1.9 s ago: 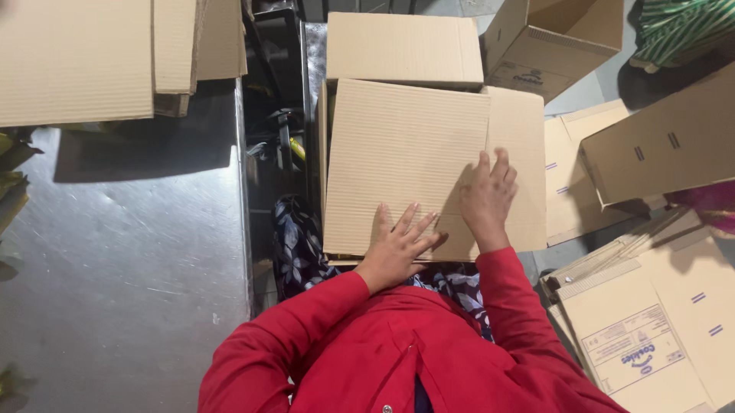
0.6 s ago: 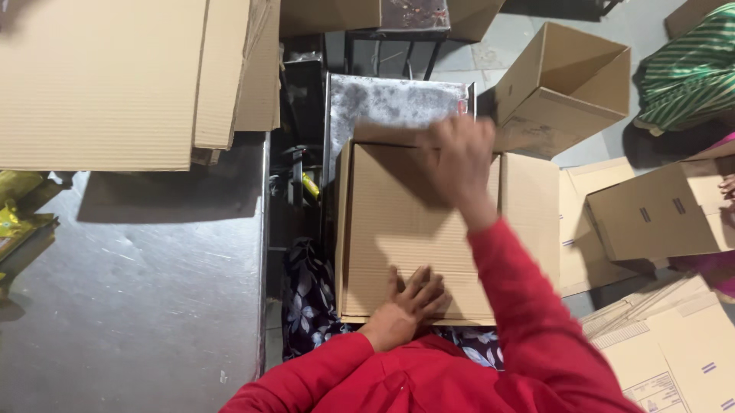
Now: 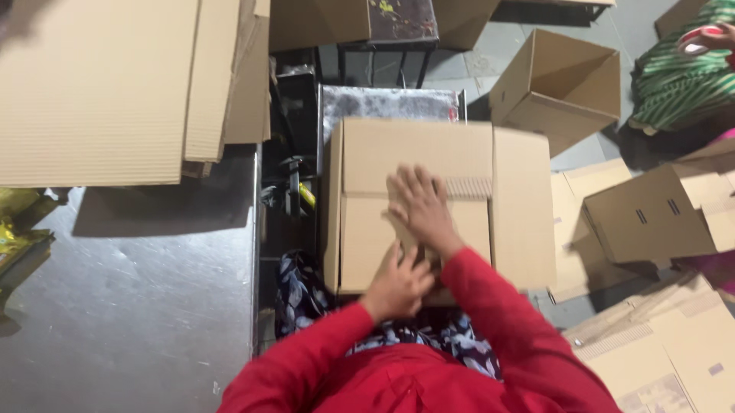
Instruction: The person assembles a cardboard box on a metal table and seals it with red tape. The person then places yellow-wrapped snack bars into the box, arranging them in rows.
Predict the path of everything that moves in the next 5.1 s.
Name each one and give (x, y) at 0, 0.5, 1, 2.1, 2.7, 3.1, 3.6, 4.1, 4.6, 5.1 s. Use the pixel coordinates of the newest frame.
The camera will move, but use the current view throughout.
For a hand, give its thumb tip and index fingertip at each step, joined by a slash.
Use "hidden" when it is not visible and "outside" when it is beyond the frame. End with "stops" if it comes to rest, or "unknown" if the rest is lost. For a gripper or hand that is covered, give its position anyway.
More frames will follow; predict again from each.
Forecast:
cardboard box: (416, 206) (426, 170) (429, 204) (425, 200) (434, 211) (435, 213) (446, 211) (449, 204) (438, 198) (430, 207)
left hand: (420, 298)/(434, 272) (357, 240)/(313, 233) (363, 292)/(387, 310) (318, 267)/(322, 274) (326, 261)/(330, 243) (359, 275)/(359, 253) (409, 305)/(430, 252) (399, 292)/(426, 241) (409, 293)/(419, 248) (423, 290)/(446, 255)
right hand: (391, 209)/(395, 177) (403, 153)/(410, 125) (398, 194)/(401, 161) (399, 206)/(407, 174) (412, 212)/(416, 181) (414, 219)/(416, 189) (489, 195)/(508, 165) (581, 226)/(589, 207) (421, 237)/(441, 201) (440, 244)/(454, 209)

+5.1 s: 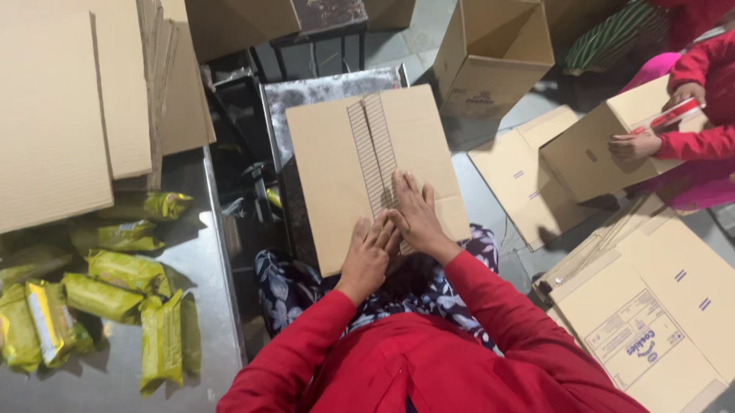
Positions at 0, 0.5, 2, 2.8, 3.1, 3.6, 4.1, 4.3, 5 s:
cardboard box: (377, 180) (370, 180) (370, 178) (389, 166) (391, 165) (392, 169) (391, 173) (396, 176) (391, 180)
left hand: (385, 261)/(399, 222) (390, 258)/(395, 220) (381, 242)/(390, 221) (395, 242)/(415, 211) (391, 253)/(413, 211) (390, 261)/(412, 210) (390, 259)/(414, 213) (398, 253)/(417, 213) (217, 128)/(189, 114)
right hand: (388, 211)/(398, 176) (350, 87)/(364, 45) (377, 203)/(378, 177) (413, 197)/(424, 170) (417, 196)/(425, 170) (597, 182)/(611, 183) (556, 214)/(568, 223) (499, 223)/(501, 233) (398, 192)/(402, 165)

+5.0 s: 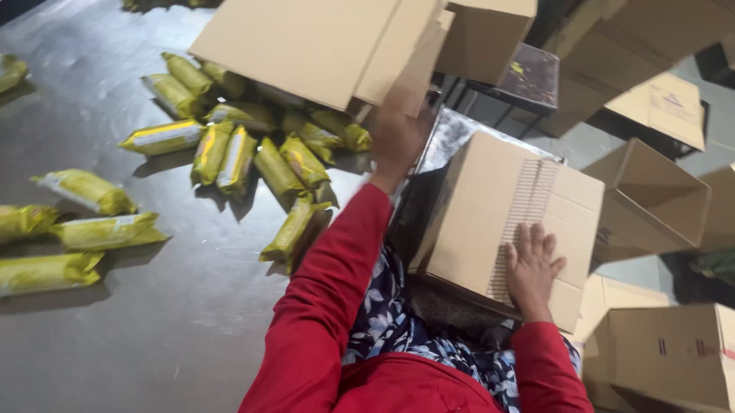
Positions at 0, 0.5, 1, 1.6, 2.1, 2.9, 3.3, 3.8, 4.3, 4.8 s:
cardboard box: (511, 229) (499, 226) (499, 225) (493, 205) (497, 210) (516, 226) (516, 226) (514, 222) (502, 228) (509, 222)
red tape roll: hidden hidden (261, 3) (261, 3) (236, 9) (496, 247) (506, 259) (614, 267) (530, 239) (523, 249)
stack of cardboard sheets: (322, 46) (342, 56) (340, 48) (321, 61) stops
left hand: (419, 109)/(408, 88) (341, 102)/(288, 71) (356, 92)/(303, 71) (235, 27)/(253, 11) (226, 16)/(228, 20) (473, 237)/(494, 216) (490, 238)/(504, 231) (520, 329)/(528, 277) (510, 335)/(520, 287) (542, 245)/(533, 243)
right hand: (508, 244)/(523, 223) (509, 243)/(523, 222) (509, 240)/(523, 220) (495, 244)/(513, 222) (497, 251)/(516, 231) (499, 265)/(534, 238) (522, 296)/(524, 257) (647, 287)/(632, 259) (546, 243)/(533, 233) (526, 265)/(524, 253)

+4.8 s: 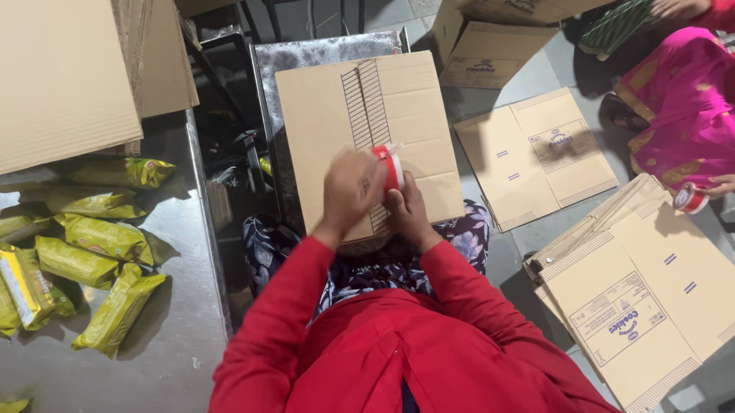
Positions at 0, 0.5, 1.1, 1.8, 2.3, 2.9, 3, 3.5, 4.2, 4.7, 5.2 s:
red tape roll: (386, 171) (391, 177) (382, 172) (383, 168) (383, 155) (370, 106) (370, 110) (373, 111) (369, 86) (391, 174) (402, 253)
left hand: (383, 167)/(377, 169) (401, 145)/(397, 145) (343, 125)/(352, 112) (383, 148)/(375, 150) (376, 108)/(370, 110) (353, 55)/(345, 51) (346, 76)/(340, 70) (356, 82)/(347, 88) (366, 176)/(367, 169) (371, 211)/(373, 200) (369, 203)/(369, 193)
right hand: (391, 187)/(390, 174) (390, 189)/(391, 175) (388, 188)/(388, 176) (385, 182)/(386, 173) (380, 177)/(385, 172) (368, 133)/(381, 109) (369, 133)/(381, 109) (370, 128)/(383, 103) (375, 108)/(377, 105) (397, 164)/(390, 161) (401, 242)/(400, 244)

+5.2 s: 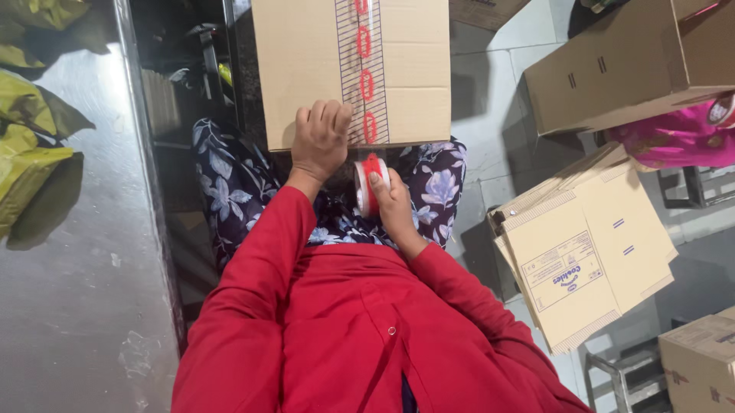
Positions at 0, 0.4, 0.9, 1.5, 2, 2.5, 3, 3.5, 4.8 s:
cardboard box: (354, 63) (350, 42) (365, 13) (360, 8) stops
red tape roll: (371, 187) (358, 172) (355, 157) (355, 156) (352, 166) (353, 161) (342, 169) (341, 181) (355, 176)
left hand: (344, 122)/(347, 109) (341, 121)/(348, 104) (342, 77)/(343, 67) (347, 144)/(349, 139) (349, 144)/(343, 143) (341, 133)/(342, 134) (347, 141)/(343, 137) (353, 171)/(350, 170) (350, 135)/(348, 133)
right hand: (373, 174)/(370, 178) (361, 163)/(367, 177) (353, 142)/(360, 155) (362, 187)/(363, 180) (347, 137)/(340, 133) (368, 151)/(361, 135) (359, 145)/(361, 146) (354, 137)/(349, 132) (352, 194)/(379, 154)

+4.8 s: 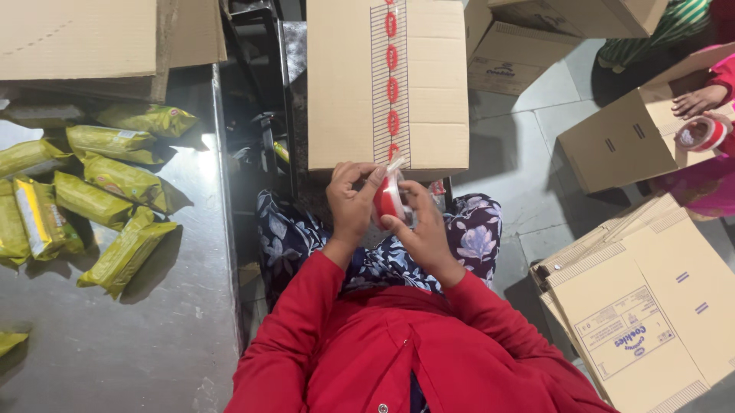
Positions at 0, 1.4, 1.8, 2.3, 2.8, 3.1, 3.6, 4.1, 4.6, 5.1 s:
cardboard box: (387, 83) (374, 109) (376, 109) (380, 122) (386, 106) (373, 84) (356, 3) (366, 17) (347, 49) (355, 47)
red tape roll: (388, 198) (163, 176) stops
yellow snack pack: (126, 252) (126, 252) (126, 252) (110, 276) (69, 294) stops
yellow snack pack: (147, 119) (147, 119) (136, 136) outside stops
yellow snack pack: (124, 181) (124, 181) (119, 201) (73, 227) (8, 265) stops
yellow snack pack: (92, 200) (92, 200) (92, 200) outside outside stops
yellow snack pack: (113, 145) (113, 145) (50, 174) outside outside stops
left hand: (381, 171)/(379, 170) (116, 160)/(118, 129) (134, 148)/(126, 125) (56, 220)/(22, 194) (287, 265)/(290, 254) (347, 270)/(352, 261) (358, 262)/(365, 250) (322, 263)/(319, 246) (333, 268)/(331, 257) (206, 192)/(197, 169)
right hand: (387, 218)/(405, 183) (388, 205)/(389, 182) (389, 204)/(388, 181) (382, 191)/(385, 168) (380, 198)/(365, 161) (368, 171)/(351, 135) (343, 83)/(334, 39) (348, 96)/(340, 54) (354, 91)/(359, 61) (366, 92)/(357, 41)

